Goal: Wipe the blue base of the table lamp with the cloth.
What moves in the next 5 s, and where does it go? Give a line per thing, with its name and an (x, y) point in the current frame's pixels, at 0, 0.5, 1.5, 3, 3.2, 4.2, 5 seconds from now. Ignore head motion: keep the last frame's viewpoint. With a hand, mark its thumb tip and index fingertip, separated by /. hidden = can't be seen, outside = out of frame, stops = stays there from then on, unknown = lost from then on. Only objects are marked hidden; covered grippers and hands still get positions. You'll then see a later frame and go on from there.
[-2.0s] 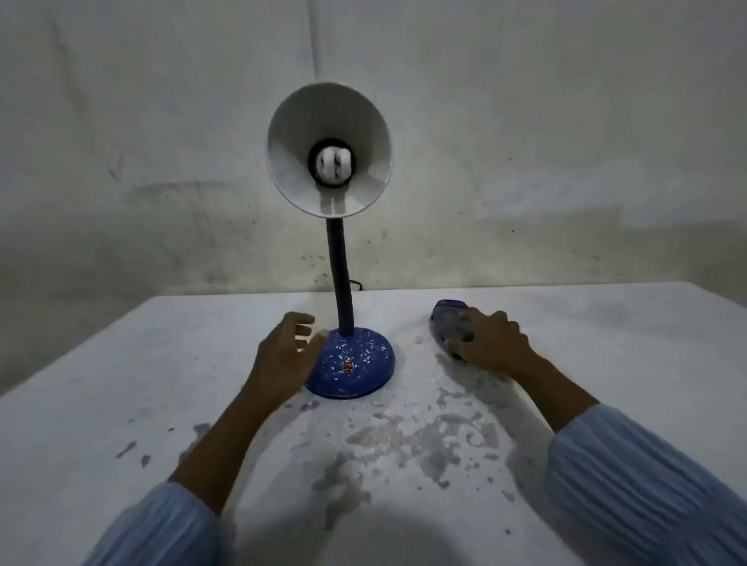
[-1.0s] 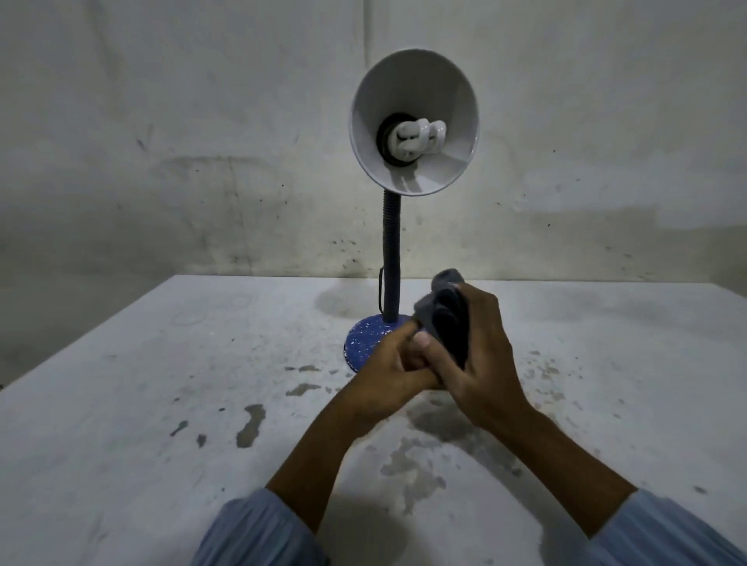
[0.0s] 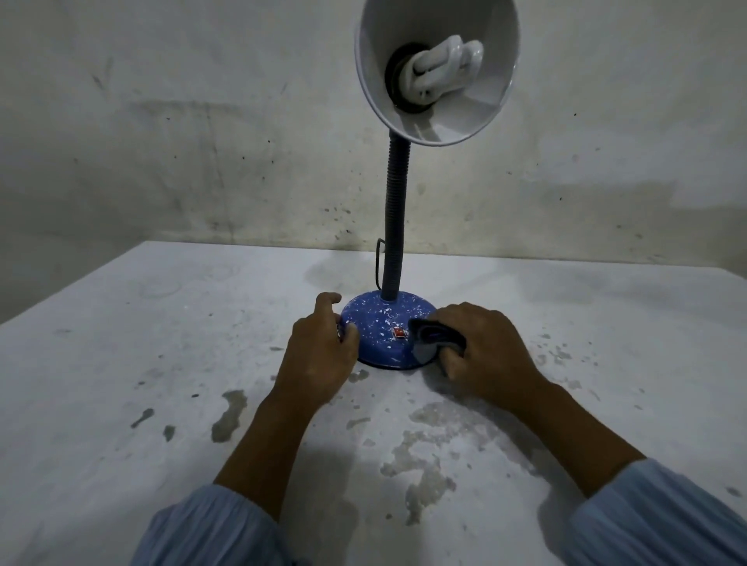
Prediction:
grey and purple cloth: (437, 338) (442, 346) (455, 344) (422, 376) (467, 339) (454, 330) (433, 307)
right hand: (444, 346)/(429, 336) (447, 354)/(428, 330) (465, 342)/(461, 332) (426, 385)/(415, 366) (475, 343)/(466, 327) (468, 328)/(461, 319) (452, 314)/(438, 303)

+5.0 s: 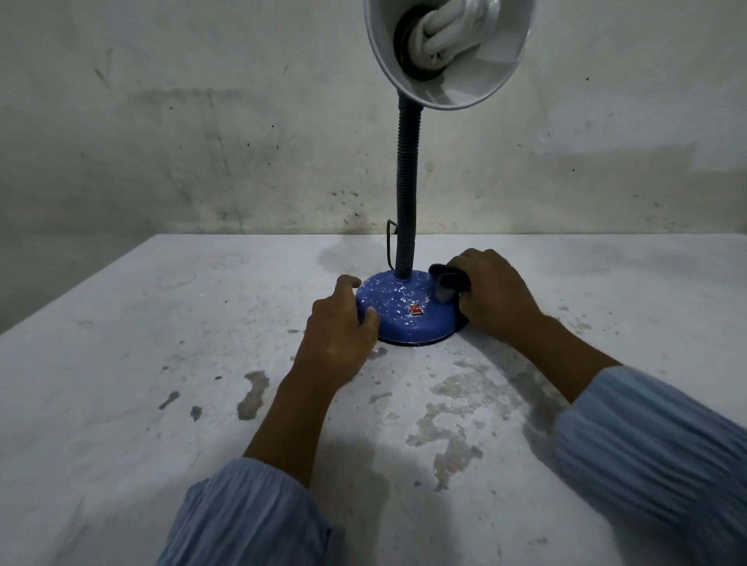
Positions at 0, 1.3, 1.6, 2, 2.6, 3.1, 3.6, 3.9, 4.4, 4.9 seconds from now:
grey and purple cloth: (449, 282) (446, 343) (459, 330) (482, 327) (481, 316) (468, 300) (453, 295) (436, 275) (409, 300) (419, 303)
right hand: (469, 288)/(454, 279) (452, 351)/(430, 330) (465, 349)/(460, 320) (481, 326)/(481, 315) (488, 319)/(482, 292) (476, 300)/(467, 289) (467, 302)/(446, 288) (457, 284)/(435, 285) (425, 298)/(401, 298) (434, 302)/(413, 309)

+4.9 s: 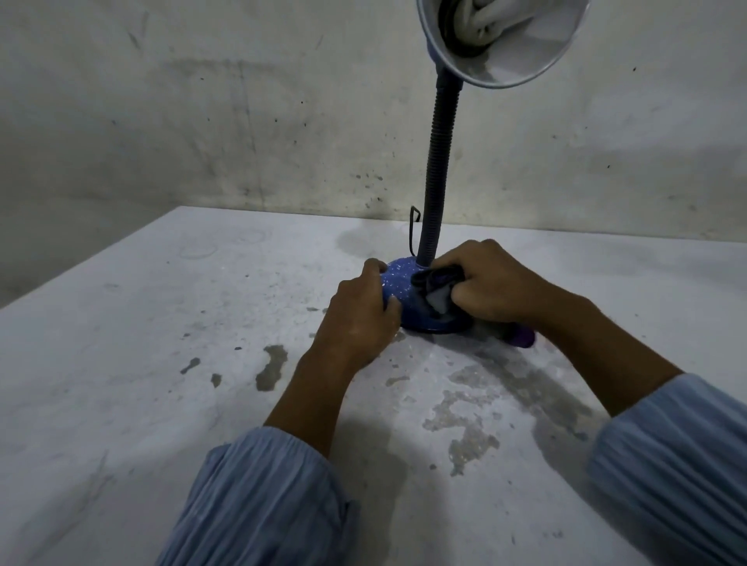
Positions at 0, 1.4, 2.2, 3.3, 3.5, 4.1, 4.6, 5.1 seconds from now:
grey and purple cloth: (441, 291) (474, 279) (436, 284) (468, 288) (461, 288) (461, 277) (451, 294) (428, 279)
right hand: (458, 290)/(435, 296) (490, 296)/(462, 279) (448, 289)/(426, 283) (473, 301)/(451, 288) (475, 294)/(450, 284) (473, 292)/(451, 288) (432, 279)/(426, 277) (426, 278)/(415, 274)

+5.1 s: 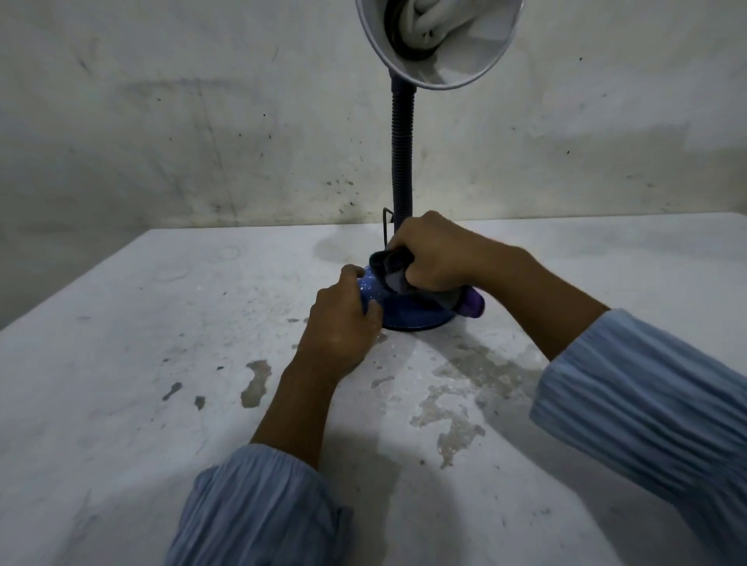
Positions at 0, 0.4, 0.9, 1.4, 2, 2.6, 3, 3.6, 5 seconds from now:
grey and purple cloth: (404, 279) (451, 275) (448, 265) (436, 264) (426, 288) (421, 291) (428, 285) (426, 284) (440, 265)
left hand: (375, 295)/(365, 266) (375, 295)/(364, 265) (376, 297)/(363, 266) (375, 299)/(363, 268) (375, 299)/(363, 268) (376, 300)/(363, 268) (376, 299)/(363, 268) (376, 298)/(363, 268) (418, 251)/(413, 251)
right hand: (402, 278)/(390, 275) (449, 292)/(444, 283) (462, 273)/(448, 268) (455, 275)/(431, 274) (431, 290)/(403, 270) (424, 296)/(400, 272) (427, 287)/(411, 274) (437, 286)/(406, 270) (425, 241)/(426, 233)

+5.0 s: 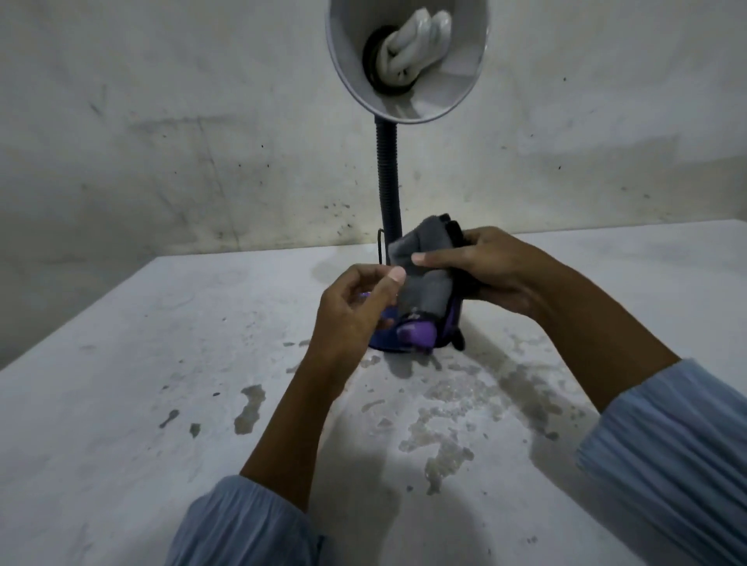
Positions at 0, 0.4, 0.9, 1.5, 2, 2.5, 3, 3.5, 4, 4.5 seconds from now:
grey and purple cloth: (425, 286) (407, 292) (413, 287) (401, 294) (380, 288) (424, 301) (411, 317) (432, 317) (444, 311) (410, 304)
left hand: (401, 274)/(399, 273) (418, 293)/(393, 265) (359, 283)/(361, 273) (379, 255)/(377, 249) (364, 269)/(341, 246) (356, 289)/(328, 269) (356, 307)/(330, 285) (359, 311)/(335, 284) stops
right hand: (409, 263)/(413, 254) (403, 253)/(395, 265) (453, 232)/(440, 240) (388, 232)/(375, 235) (359, 250)/(366, 233) (445, 301)/(408, 292) (429, 305)/(389, 309) (456, 298)/(416, 315) (463, 291)/(420, 307) (436, 293)/(390, 281)

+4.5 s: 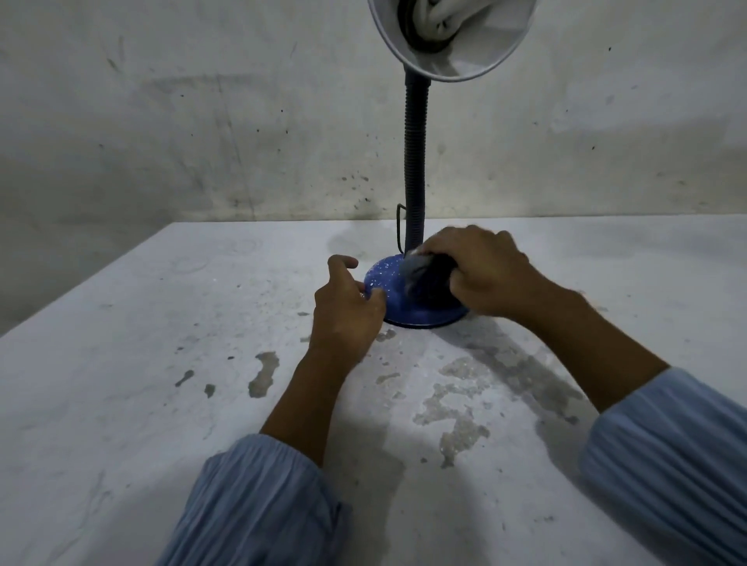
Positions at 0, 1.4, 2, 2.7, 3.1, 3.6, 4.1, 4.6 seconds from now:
grey and purple cloth: (431, 281) (487, 279) (476, 249) (412, 262) (367, 268) (355, 284) (388, 301) (364, 272)
gooseneck table lamp with blue base: (414, 140) (416, 137) (423, 135) stops
left hand: (379, 288)/(357, 259) (379, 290)/(363, 265) (403, 277)/(385, 264) (405, 221)/(419, 231) (375, 239)/(359, 222) (373, 269)/(361, 250) (416, 286)/(413, 270) (382, 251)/(371, 246)
right hand: (459, 271)/(411, 256) (500, 266)/(463, 262) (491, 245)/(473, 218) (412, 247)/(462, 239) (472, 265)/(475, 251) (479, 276)/(460, 271) stops

